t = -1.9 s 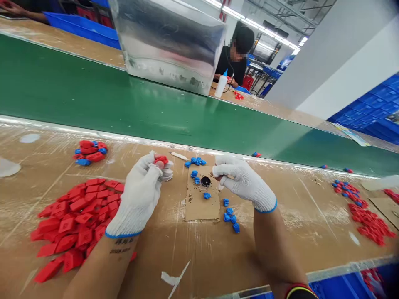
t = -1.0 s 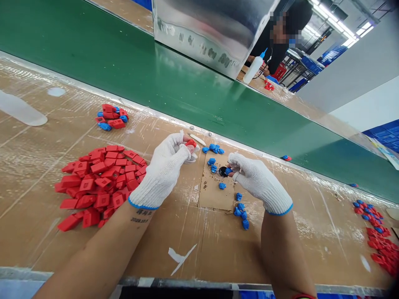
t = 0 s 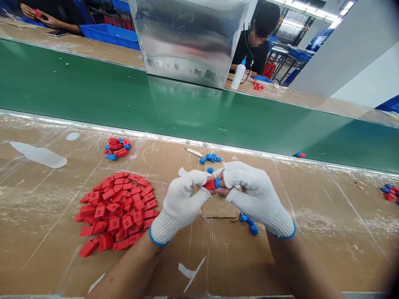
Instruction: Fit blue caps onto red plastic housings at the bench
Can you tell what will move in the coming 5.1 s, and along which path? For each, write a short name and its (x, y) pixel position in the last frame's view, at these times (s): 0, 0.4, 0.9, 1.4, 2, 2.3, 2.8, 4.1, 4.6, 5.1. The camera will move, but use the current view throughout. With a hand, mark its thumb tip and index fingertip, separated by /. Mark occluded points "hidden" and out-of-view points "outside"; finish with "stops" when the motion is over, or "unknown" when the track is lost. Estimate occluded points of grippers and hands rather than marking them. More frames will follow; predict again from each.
red plastic housing: (210, 184) (224, 175) (242, 164) (262, 151) stops
blue plastic cap: (218, 184) (234, 194) (248, 168) (258, 149) stops
red plastic housing: hidden hidden hidden (153, 157) (203, 176) (197, 172) (197, 173) (206, 183) (207, 189) (211, 194)
blue plastic cap: hidden hidden hidden hidden (232, 177) (221, 178) (227, 175) (220, 182) (220, 188) (217, 194)
left hand: (210, 189)/(211, 187) (227, 191)/(218, 189) (139, 182)/(152, 174) (160, 168)/(161, 158) (211, 177)/(202, 170) (203, 172)/(194, 170) (202, 170)/(195, 169) (210, 191)/(195, 183) (210, 191)/(205, 188) (211, 189)/(205, 194)
right hand: (219, 186)/(232, 197) (243, 203)/(227, 202) (244, 131)/(253, 137) (254, 197)/(253, 194) (239, 179)/(236, 182) (229, 179)/(221, 182) (235, 175)/(226, 173) (216, 187)/(231, 189) (217, 190)/(234, 200) (225, 193)/(233, 213)

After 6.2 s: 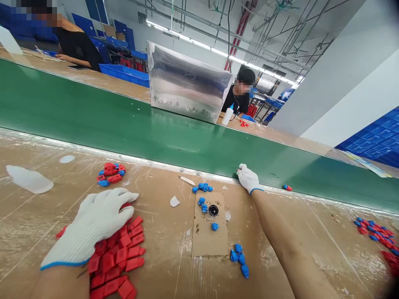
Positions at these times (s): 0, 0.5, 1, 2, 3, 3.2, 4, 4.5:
red plastic housing: hidden hidden (192, 201) (192, 209) (181, 196) (182, 194) (202, 218) (198, 216)
blue plastic cap: hidden hidden (249, 264) (198, 213) (216, 210) (223, 205) (215, 216) (213, 216)
left hand: (127, 202)/(134, 197) (129, 191)/(137, 186) (195, 203)/(191, 195) (200, 205)/(197, 216) (186, 192)/(181, 192) (186, 191)/(183, 196) (208, 221)/(203, 216) (199, 222)/(191, 225)
right hand: (235, 169)/(238, 168) (266, 232)/(262, 223) (252, 268)/(248, 263) (205, 217)/(201, 232) (227, 212)/(220, 206) (226, 208)/(226, 200) (214, 221)/(223, 208) (211, 222)/(219, 208)

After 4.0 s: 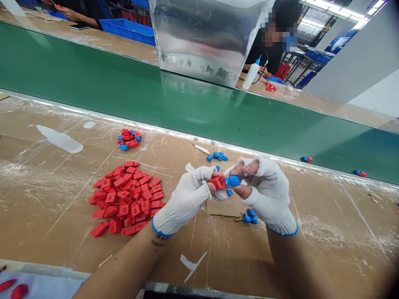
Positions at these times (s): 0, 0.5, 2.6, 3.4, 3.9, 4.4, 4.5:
red plastic housing: (218, 183) (213, 180) hidden (285, 156) stops
blue plastic cap: (233, 180) (230, 180) hidden (280, 154) stops
red plastic housing: hidden hidden (136, 159) (208, 175) (210, 177) hidden hidden
blue plastic cap: hidden hidden hidden (252, 213) (256, 205) (224, 204) (224, 201)
left hand: (224, 186)/(218, 181) (213, 186)/(206, 188) (137, 156)/(138, 154) (211, 175)/(200, 176) (214, 176)/(203, 180) (229, 191)/(225, 206) (229, 192)/(224, 206)
right hand: (231, 186)/(242, 173) (227, 187)/(237, 174) (291, 142)/(290, 148) (260, 221)/(256, 220) (264, 211)/(259, 208) (215, 194)/(214, 185) (215, 195)/(213, 188)

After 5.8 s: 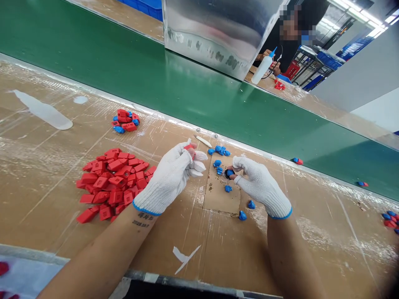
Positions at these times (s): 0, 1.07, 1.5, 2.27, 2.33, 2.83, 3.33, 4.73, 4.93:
red plastic housing: (190, 149) (219, 183) (218, 185) (215, 186) (216, 186) (221, 189) (250, 194) hidden hidden
blue plastic cap: (229, 173) (253, 180) (240, 186) (228, 188) (227, 188) (229, 189) (269, 190) (352, 179) (329, 170)
left hand: (200, 148)/(194, 149) (224, 187)/(222, 184) (222, 188)/(225, 182) (218, 176)/(218, 195) (218, 176)/(218, 195) (231, 184)/(224, 197) unknown
right hand: (237, 175)/(236, 173) (256, 184)/(269, 185) (241, 190)/(257, 193) (236, 188)/(241, 206) (239, 189)/(240, 205) (237, 192)/(238, 211) (282, 201)/(262, 187) (344, 161)/(331, 156) (306, 142)/(298, 144)

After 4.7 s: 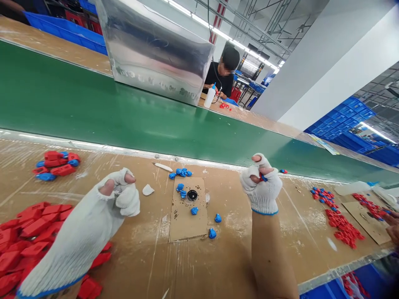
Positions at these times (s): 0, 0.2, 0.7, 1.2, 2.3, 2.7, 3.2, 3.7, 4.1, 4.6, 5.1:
blue plastic cap: (263, 178) (251, 174) (225, 167) stops
red plastic housing: hidden hidden hidden hidden (109, 198) (161, 193) (164, 194) (168, 199) (169, 203) (168, 200) (173, 202)
blue plastic cap: (218, 218) (218, 218) (218, 218) (217, 222) (197, 203) (188, 195) (194, 194) (197, 189) (190, 200) (186, 200) (185, 198)
left hand: (120, 174)/(129, 182) (114, 173)/(120, 181) (110, 204)/(117, 191) unknown
right hand: (259, 166)/(254, 163) (243, 153)/(239, 155) (240, 158)/(239, 155) (226, 226)/(220, 226) (205, 193)/(200, 197) (200, 195)/(196, 191) (207, 194)/(198, 188) (200, 192)/(211, 182) (190, 204)/(204, 194) (185, 205)/(195, 198) (184, 203)/(193, 196)

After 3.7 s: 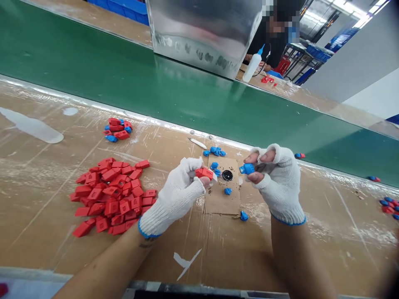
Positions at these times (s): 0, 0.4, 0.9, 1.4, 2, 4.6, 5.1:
red plastic housing: (204, 174) (207, 178) (207, 175) (210, 178) (212, 186) (298, 155) (298, 155)
blue plastic cap: (247, 169) (243, 178) (233, 178) (229, 176) (226, 187) (293, 151) (293, 151)
blue plastic cap: (244, 216) (244, 216) (244, 216) (244, 216) hidden (248, 218) (247, 158)
left hand: (212, 177)/(205, 177) (213, 181)/(210, 178) (214, 181)/(208, 173) (215, 180)/(206, 175) (212, 191)/(206, 185) (199, 216)/(207, 224) (200, 219)/(205, 224)
right hand: (245, 173)/(261, 164) (239, 183)/(255, 175) (229, 183)/(244, 178) (227, 181)/(238, 175) (222, 192)/(235, 195) (254, 220)/(251, 223) (251, 166)/(250, 171)

